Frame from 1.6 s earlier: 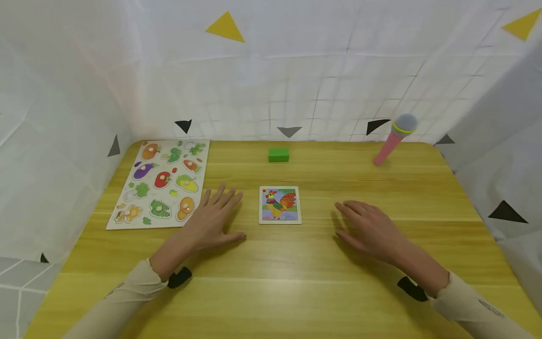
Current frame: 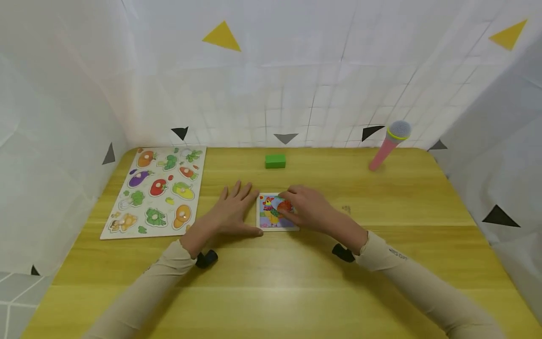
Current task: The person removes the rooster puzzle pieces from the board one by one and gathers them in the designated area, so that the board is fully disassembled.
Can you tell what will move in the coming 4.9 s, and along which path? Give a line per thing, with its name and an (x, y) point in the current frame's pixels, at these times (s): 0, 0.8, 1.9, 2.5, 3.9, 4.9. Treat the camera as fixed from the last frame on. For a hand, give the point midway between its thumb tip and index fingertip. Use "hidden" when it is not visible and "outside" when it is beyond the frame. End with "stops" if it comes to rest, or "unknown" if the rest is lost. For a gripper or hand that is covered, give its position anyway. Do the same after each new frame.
rooster head puzzle piece: (266, 202) (266, 198) (267, 195) (267, 195) (268, 194) (277, 193)
right hand: (285, 205) (271, 200) (271, 198) (269, 198) (272, 197) (281, 197)

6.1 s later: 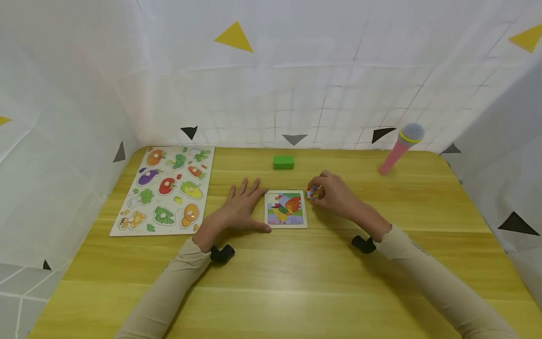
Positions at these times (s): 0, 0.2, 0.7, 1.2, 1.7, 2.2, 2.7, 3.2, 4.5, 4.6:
right hand: (316, 196) (320, 196) (324, 199) (324, 199) (324, 200) (326, 195) (304, 194) (286, 200) (281, 200) (281, 200)

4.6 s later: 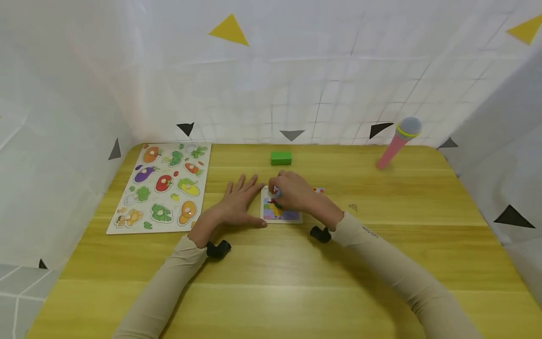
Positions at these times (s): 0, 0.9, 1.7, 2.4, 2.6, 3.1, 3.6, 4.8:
blue sky puzzle piece: (278, 193) (279, 192) (301, 188) (326, 189) (331, 191) (336, 193) stops
right hand: (279, 196) (281, 195) (301, 191) (326, 192) (331, 193) (337, 196) (336, 196) (328, 191)

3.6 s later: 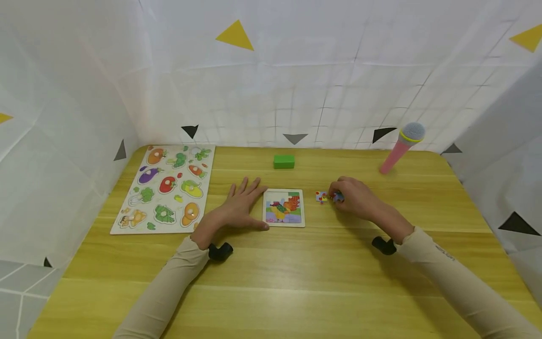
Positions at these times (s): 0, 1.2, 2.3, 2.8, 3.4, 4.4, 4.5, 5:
right hand: (339, 200) (331, 195) (305, 197) (296, 200) (294, 202) (295, 202) (295, 201) (298, 198)

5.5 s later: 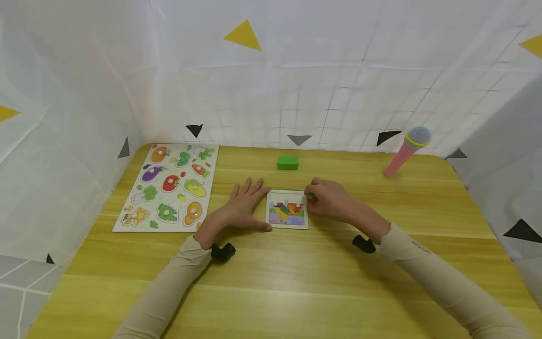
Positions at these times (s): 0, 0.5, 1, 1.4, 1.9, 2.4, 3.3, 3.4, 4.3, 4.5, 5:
green and red tail puzzle piece: (312, 198) (325, 198) (335, 199) (344, 199) (354, 199) stops
right hand: (314, 203) (326, 201) (336, 204) (346, 203) (355, 204) (358, 204) (349, 203) (346, 202) (316, 199) (309, 200) (298, 202)

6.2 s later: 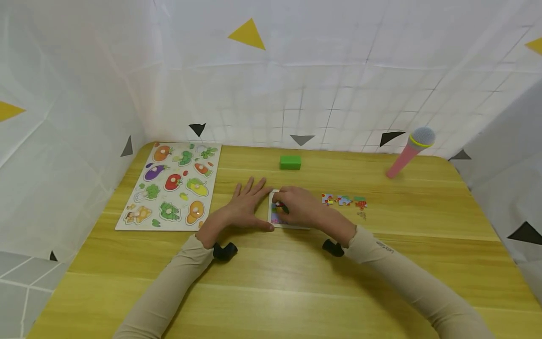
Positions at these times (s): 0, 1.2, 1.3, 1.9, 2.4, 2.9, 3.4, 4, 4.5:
rooster chest puzzle piece: (278, 207) (277, 206) (277, 206) (278, 205) (278, 204) (284, 204) (294, 205) (313, 207) (326, 209)
right hand: (281, 211) (279, 210) (278, 210) (278, 209) (276, 208) (284, 208) (297, 210) (315, 211) (326, 213)

